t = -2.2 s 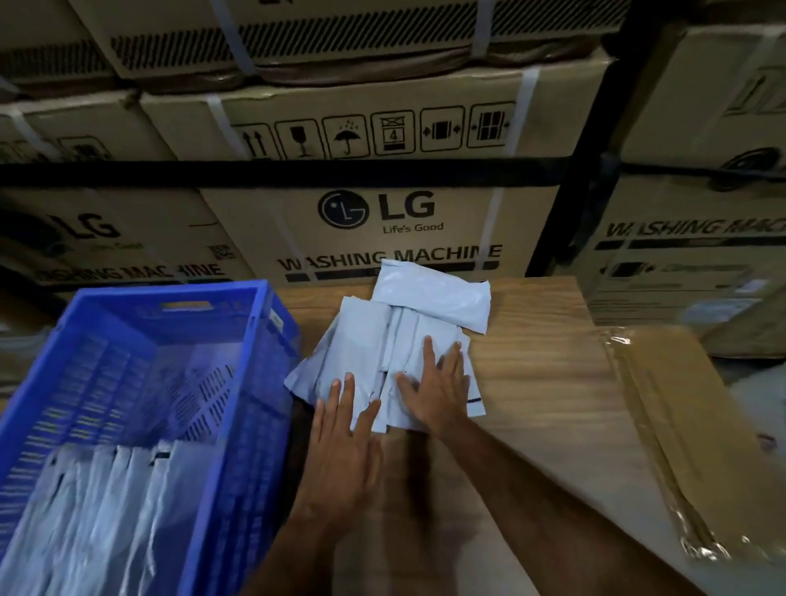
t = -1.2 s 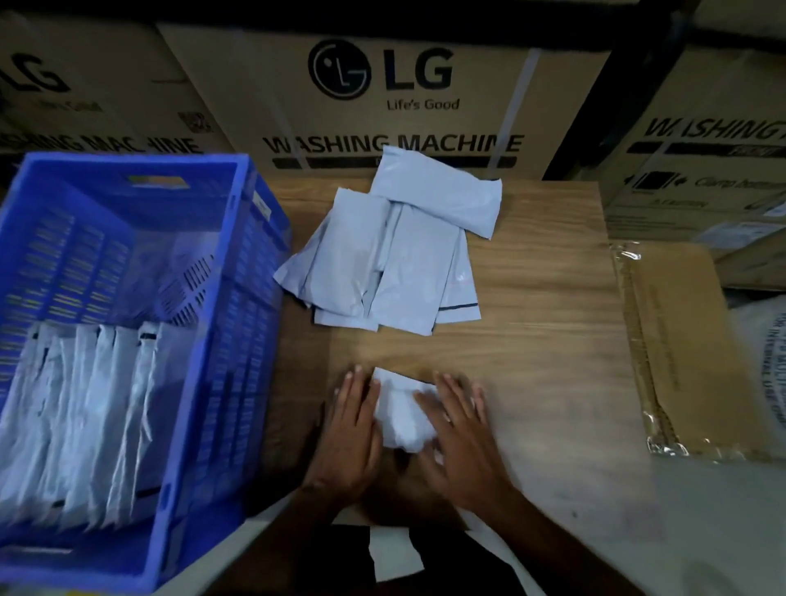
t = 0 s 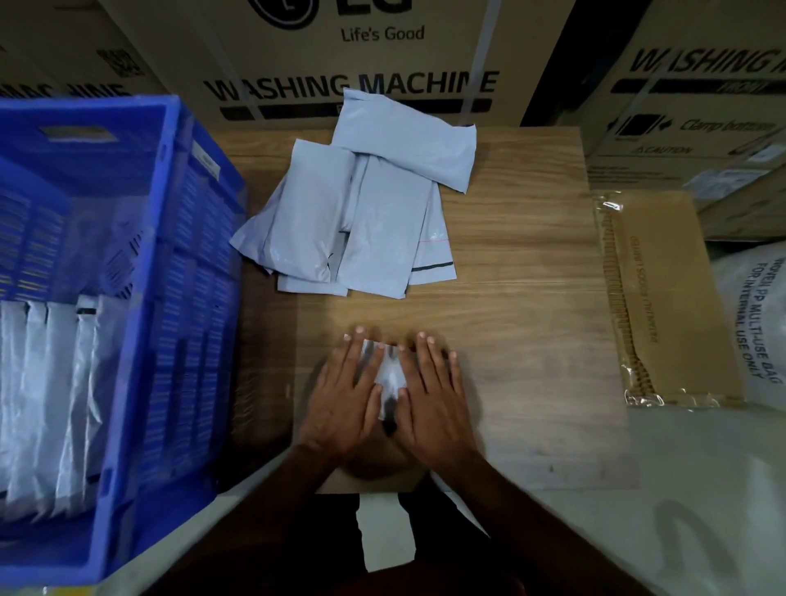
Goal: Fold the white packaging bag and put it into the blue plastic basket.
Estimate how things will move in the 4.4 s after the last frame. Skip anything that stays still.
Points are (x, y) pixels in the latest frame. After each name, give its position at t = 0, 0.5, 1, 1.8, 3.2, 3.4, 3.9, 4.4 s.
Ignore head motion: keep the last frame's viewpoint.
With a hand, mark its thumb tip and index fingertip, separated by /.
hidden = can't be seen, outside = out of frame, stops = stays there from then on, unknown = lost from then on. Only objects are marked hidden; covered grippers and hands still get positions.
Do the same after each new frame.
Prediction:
white packaging bag: (389, 381) (379, 378) (382, 382) (377, 383) (365, 334) (339, 293) (62, 267) (65, 333)
left hand: (376, 384)/(375, 343) (374, 399)/(368, 350) (362, 394)/(367, 349) (363, 380)/(355, 341) (316, 362)/(307, 304) (284, 335)/(268, 265) outside outside
right hand: (403, 388)/(410, 346) (388, 395)/(390, 350) (411, 398)/(399, 341) (386, 386)/(380, 341) (361, 365)/(348, 314) (331, 324)/(321, 262) (101, 308)/(75, 231) (46, 356)/(99, 310)

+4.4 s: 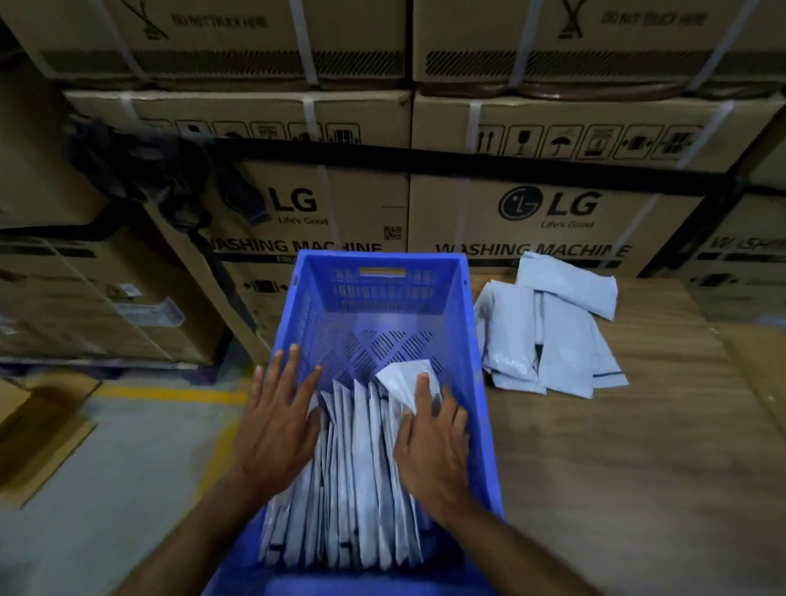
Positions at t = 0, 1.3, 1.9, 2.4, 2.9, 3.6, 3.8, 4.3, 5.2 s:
white packaging bag: (418, 399) (396, 454) (416, 460) hidden hidden hidden hidden hidden hidden
white packaging bag: (511, 329) (511, 329) (511, 329) (511, 329) (511, 322) (541, 394) (590, 480) (573, 483) (585, 486)
left hand: (316, 406)/(314, 369) (307, 415)/(314, 399) (379, 416)/(383, 382) (539, 371)/(537, 330) (528, 409)/(514, 367) (559, 406)/(544, 367) (559, 478)/(545, 443) (577, 471)/(558, 439) (604, 472)/(583, 440)
right hand: (405, 416)/(420, 387) (345, 451)/(407, 435) (402, 428)/(436, 374) (562, 390)/(580, 352) (509, 334)/(510, 313) (600, 441)/(569, 401) (626, 508)/(584, 478) (599, 476)/(588, 439) (632, 471)/(624, 438)

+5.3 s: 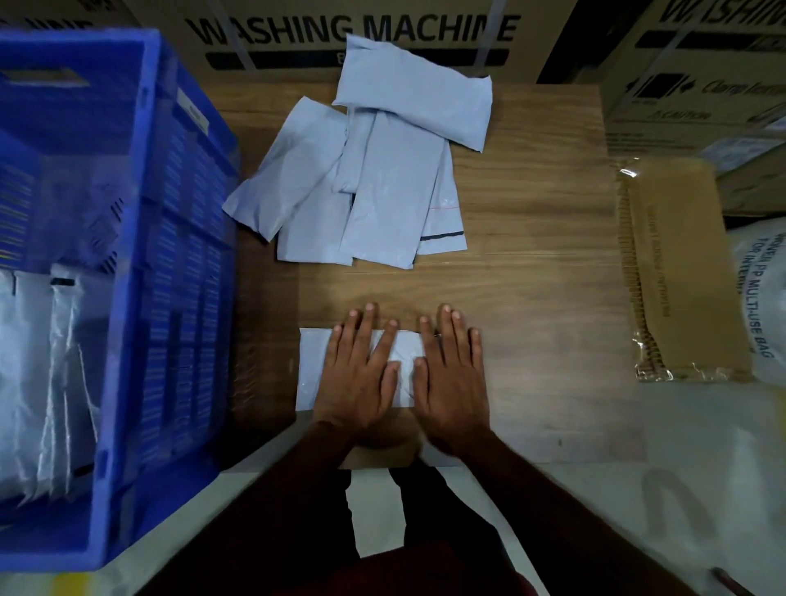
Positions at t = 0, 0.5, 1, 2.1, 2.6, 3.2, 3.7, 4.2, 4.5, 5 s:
white packaging bag: (388, 369) (372, 368) (381, 371) (363, 354) (366, 355) (380, 352) (362, 346) (363, 263) (282, 242) (13, 282)
left hand: (390, 360)/(385, 320) (356, 365)/(342, 324) (370, 409)/(364, 345) (337, 345)/(329, 309) (341, 344)/(331, 306) (371, 344)/(360, 302) (329, 374)/(314, 320) (284, 330)/(262, 252) (114, 344)/(72, 256) outside
right hand: (423, 358)/(430, 318) (382, 367)/(384, 325) (392, 408)/(401, 344) (364, 365)/(362, 316) (367, 361)/(365, 315) (399, 360)/(407, 313) (361, 383)/(329, 336) (355, 310)/(342, 244) (278, 303)/(266, 224) outside

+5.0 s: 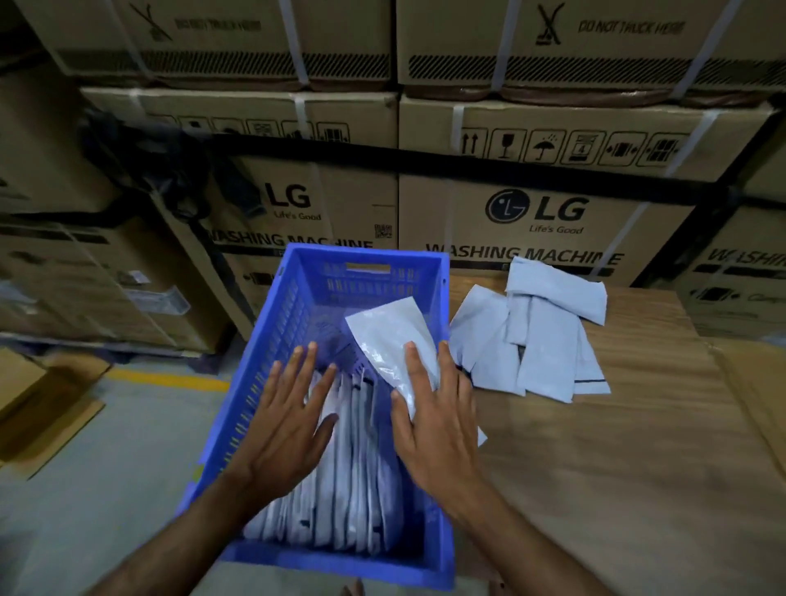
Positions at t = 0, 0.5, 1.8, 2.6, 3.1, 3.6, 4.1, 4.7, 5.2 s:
white packaging bag: (411, 369) (392, 424) (375, 443) (412, 430) hidden hidden hidden hidden hidden
white packaging bag: (549, 349) (549, 349) (549, 349) (549, 349) (552, 339) (555, 356) (564, 482) (554, 493) (560, 492)
left hand: (333, 411)/(327, 366) (285, 419)/(285, 377) (277, 406)/(284, 380) (526, 385)/(528, 342) (534, 386)/(529, 352) (540, 391)/(535, 354) (529, 493)/(516, 456) (545, 476)/(534, 439) (583, 486)/(570, 449)
right hand: (400, 395)/(414, 346) (377, 432)/(402, 399) (319, 439)/(387, 411) (560, 393)/(583, 361) (524, 339)/(551, 315) (570, 362)/(555, 338) (593, 507)/(565, 462) (559, 479)/(554, 440) (606, 476)/(609, 440)

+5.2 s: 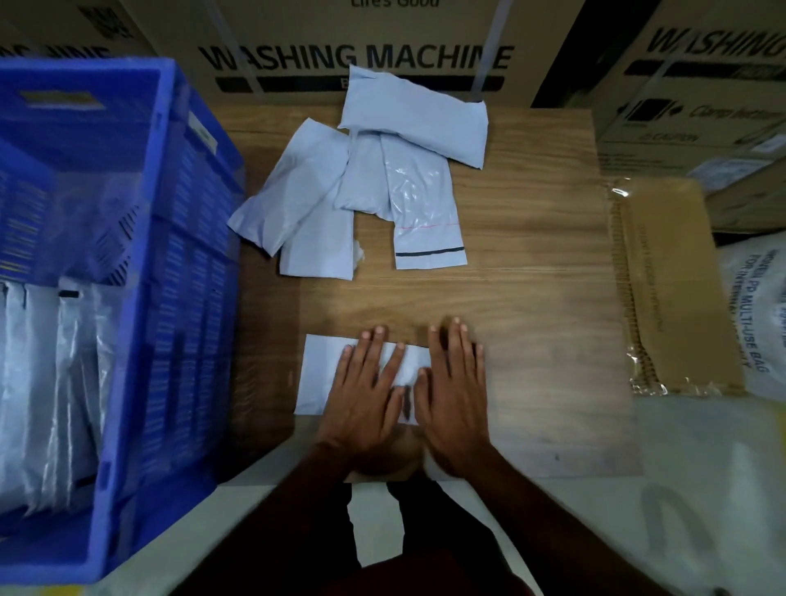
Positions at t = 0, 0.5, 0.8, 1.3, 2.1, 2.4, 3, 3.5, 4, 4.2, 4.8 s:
white packaging bag: (387, 382) (380, 380) (379, 380) (385, 374) (374, 391) (374, 390) (380, 390) (371, 375) (374, 324) (358, 288) (142, 296)
left hand: (397, 383)/(395, 342) (355, 377)/(338, 333) (360, 377)/(346, 333) (368, 385)/(378, 345) (342, 374)/(334, 334) (340, 374)/(335, 334) (375, 379)/(366, 336) (330, 401)/(320, 355) (312, 381)/(301, 319) (251, 373)/(239, 298) outside
right hand: (426, 369)/(440, 328) (384, 383)/(390, 338) (383, 382)/(389, 338) (408, 420)/(409, 361) (395, 380)/(390, 335) (367, 392)/(364, 345) (402, 387)/(412, 341) (366, 406)/(338, 369) (382, 354)/(358, 313) (366, 327)/(344, 270) (118, 350)/(111, 272)

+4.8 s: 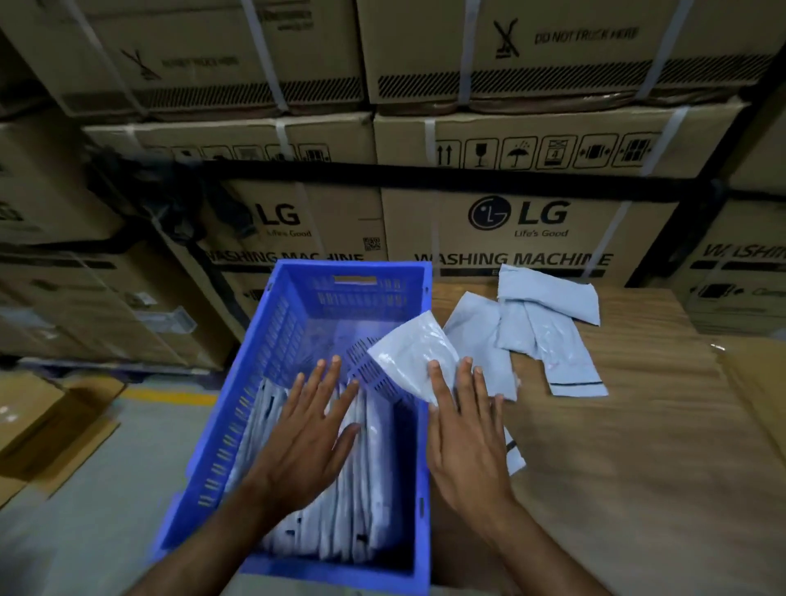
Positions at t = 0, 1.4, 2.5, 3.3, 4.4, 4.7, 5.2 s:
white packaging bag: (442, 383) (377, 456) (367, 451) stops
white packaging bag: (565, 350) (565, 350) (565, 350) (565, 350) (576, 360) (585, 445) (565, 489)
left hand: (356, 422)/(354, 381) (249, 423)/(275, 406) (274, 410)/(289, 388) (541, 396)/(538, 363) (540, 383)/(539, 354) (525, 424)/(522, 393) (541, 487)/(530, 452)
right hand: (438, 414)/(440, 365) (344, 435)/(390, 427) (299, 441)/(361, 391) (569, 383)/(580, 355) (559, 358)/(555, 330) (581, 468)/(542, 435) (558, 488)/(551, 450)

